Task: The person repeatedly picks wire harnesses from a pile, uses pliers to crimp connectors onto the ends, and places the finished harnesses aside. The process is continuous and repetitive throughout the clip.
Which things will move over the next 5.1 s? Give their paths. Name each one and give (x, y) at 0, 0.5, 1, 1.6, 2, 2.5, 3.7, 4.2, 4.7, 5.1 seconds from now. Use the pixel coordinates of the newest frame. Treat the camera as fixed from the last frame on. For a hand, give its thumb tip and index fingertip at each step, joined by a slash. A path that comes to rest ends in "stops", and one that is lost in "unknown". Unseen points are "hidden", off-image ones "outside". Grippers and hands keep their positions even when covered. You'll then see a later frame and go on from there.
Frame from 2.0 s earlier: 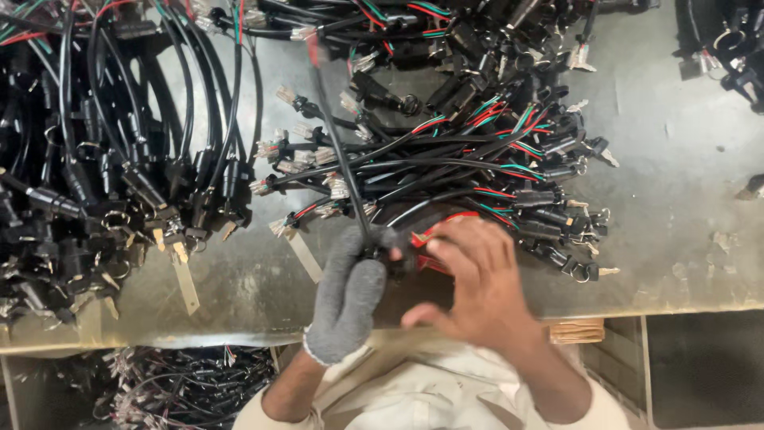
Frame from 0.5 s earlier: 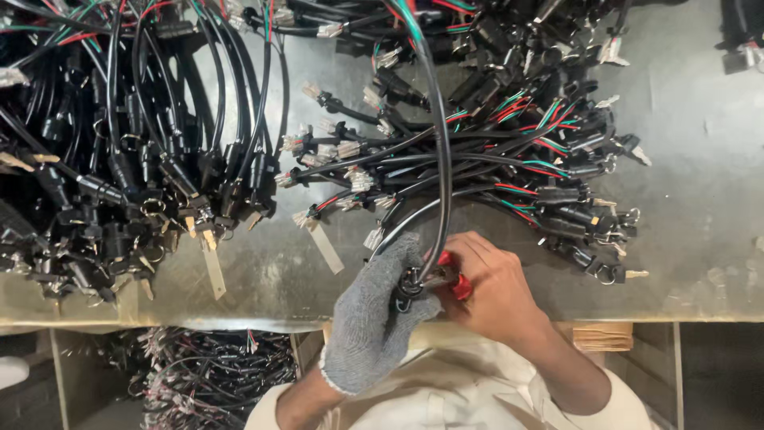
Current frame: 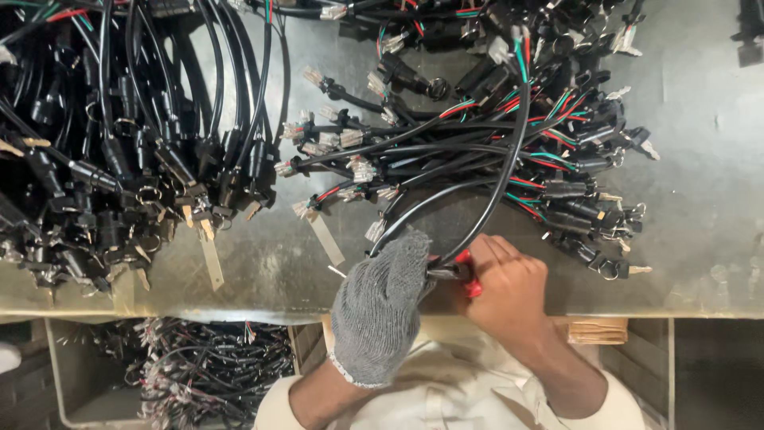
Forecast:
red and yellow handled pliers: (466, 275) (456, 281) (450, 266) (462, 228) stops
black wire harness with key switch: hidden hidden hidden (480, 129) (572, 171) (388, 375) (565, 274) (362, 267) (344, 257) (338, 264)
left hand: (408, 292)/(416, 245) (427, 308)/(418, 239) (419, 285)/(407, 240) (361, 230)/(330, 175) (504, 287)/(499, 211) (470, 262)/(479, 229) (468, 290)/(463, 284) (446, 271)/(432, 247) (439, 289)/(409, 216) (436, 282)/(429, 258)
right hand: (456, 280)/(469, 257) (437, 281)/(453, 259) (448, 272)/(452, 244) (513, 147)/(526, 132) (562, 232)/(528, 225) (445, 395)/(430, 366) outside/(689, 232) (464, 274)/(458, 239) (473, 281)/(458, 243) (461, 277)/(452, 244)

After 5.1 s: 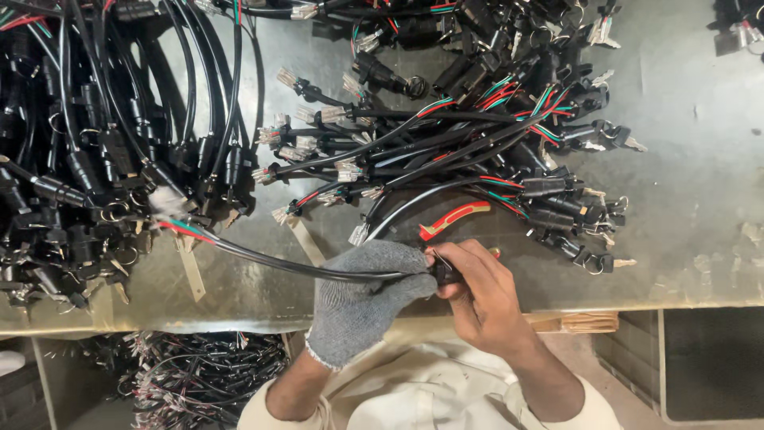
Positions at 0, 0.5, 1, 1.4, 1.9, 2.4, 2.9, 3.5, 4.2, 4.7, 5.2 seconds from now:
red and yellow handled pliers: (442, 229) (442, 229) (442, 229) (442, 229) (430, 238) (461, 270) (447, 271) (446, 278) (446, 279) (451, 267) (461, 254)
black wire harness with key switch: (322, 272) (340, 252) (334, 243) (351, 226) (376, 164) (469, 201) (449, 202) (467, 195) (478, 235) (459, 192) (441, 190)
left hand: (424, 286)/(416, 262) (434, 283)/(420, 239) (432, 313)/(440, 279) (435, 300)/(440, 282) (382, 258)/(394, 229) (396, 297)/(406, 254) (412, 318)/(392, 237) (384, 301)/(390, 252) (422, 331)/(422, 258) (412, 303)/(400, 232) (411, 292)/(398, 227)
right hand: (450, 278)/(439, 246) (442, 283)/(433, 260) (437, 302)/(437, 285) (444, 297)/(432, 270) (418, 275)/(434, 217) (444, 277)/(437, 254) (428, 271)/(433, 242) (440, 282)/(449, 261) (411, 281)/(427, 255) (451, 278)/(451, 249) (457, 220)/(477, 219)

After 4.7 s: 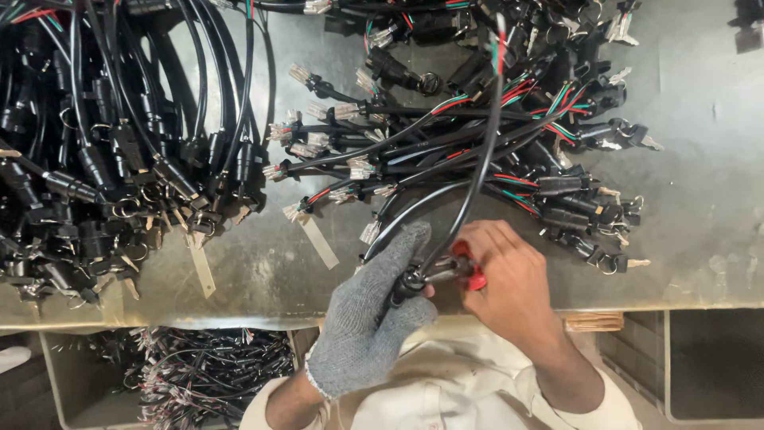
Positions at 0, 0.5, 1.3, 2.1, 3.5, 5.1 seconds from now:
red and yellow handled pliers: (466, 268) (479, 255) (481, 219) (478, 219) (475, 286) (474, 244)
black wire harness with key switch: (475, 191) (457, 189) (440, 164) (460, 192) (516, 252) hidden
left hand: (427, 303)/(415, 231) (426, 292)/(413, 227) (426, 256)/(407, 206) (408, 285)/(423, 236) (443, 334)/(443, 256) (417, 241)/(396, 182)
right hand: (463, 278)/(464, 249) (472, 219)/(494, 219) (499, 214)/(504, 215) (462, 205)/(499, 212) (452, 287)/(459, 261) (500, 138)/(513, 112)

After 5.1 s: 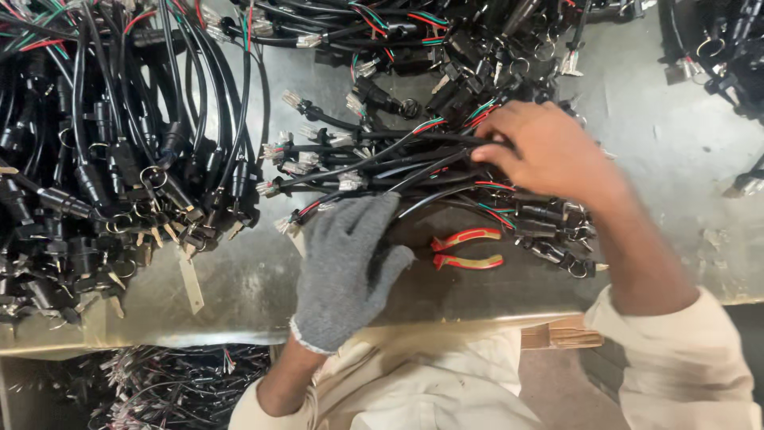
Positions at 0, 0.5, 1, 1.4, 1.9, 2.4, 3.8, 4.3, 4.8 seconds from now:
black wire harness with key switch: (460, 140) (588, 192) (375, 394) (413, 273) (531, 353) (418, 188) (347, 261) (342, 343) (343, 192)
left hand: (403, 251)/(383, 196) (477, 281)/(465, 223) (447, 264)/(461, 252) (385, 280)/(422, 275) (514, 389)/(511, 364) (402, 258)/(420, 232) (425, 290)/(403, 241) (433, 347)/(434, 323) (363, 258)/(381, 234)
right hand: (475, 158)/(485, 135) (559, 217)/(546, 211) (373, 376)/(369, 346) (420, 316)/(427, 304) (720, 327)/(699, 362) (404, 272)/(410, 216) (435, 297)/(422, 287) (436, 343)/(420, 314) (413, 304)/(437, 237)

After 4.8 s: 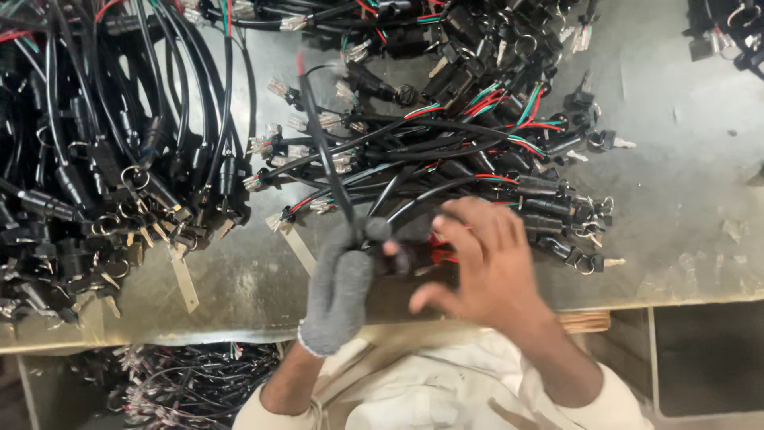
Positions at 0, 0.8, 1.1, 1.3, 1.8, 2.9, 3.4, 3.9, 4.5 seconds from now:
red and yellow handled pliers: (442, 248) (454, 284) (443, 276) (454, 278) (447, 284) (431, 256) (452, 232) stops
black wire harness with key switch: (337, 185) (453, 216) (456, 206) (461, 216) (422, 198) (386, 198) hidden hidden hidden
black wire harness with key switch: hidden hidden hidden hidden hidden hidden (448, 118) (615, 220) (389, 296)
left hand: (360, 255)/(379, 228) (393, 309)/(388, 260) (392, 313)/(397, 285) (408, 342)/(401, 270) (420, 308)/(392, 252) (376, 268)/(349, 239) (339, 230)/(306, 189) (468, 273)/(477, 248) (368, 317)/(401, 299)
right hand: (414, 299)/(439, 229) (435, 281)/(438, 247) (435, 276)/(429, 255) (442, 276)/(440, 251) (436, 285)/(447, 268) (431, 272)/(441, 233) (475, 128)/(486, 118) (592, 259)/(554, 257) (398, 313)/(404, 300)

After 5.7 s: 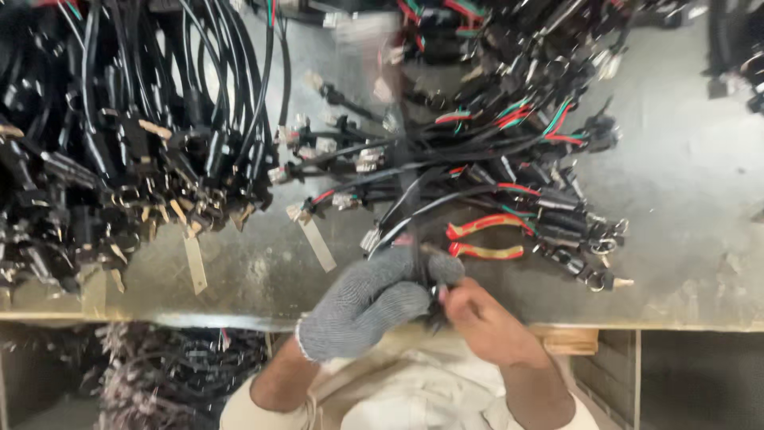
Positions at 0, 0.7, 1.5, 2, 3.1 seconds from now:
red and yellow handled pliers: (468, 240) (468, 240) (468, 240) (468, 240) (458, 282)
black wire harness with key switch: (412, 203) (336, 280) (331, 305) (410, 174) (511, 235)
left hand: (425, 300)/(437, 284) (447, 300)/(429, 230) (432, 354)/(442, 331) (444, 310)/(451, 251) (443, 331)/(423, 244)
right hand: (441, 290)/(445, 272) (472, 300)/(454, 260) (444, 342)/(415, 306) (460, 273)/(459, 270) (434, 290)/(455, 265)

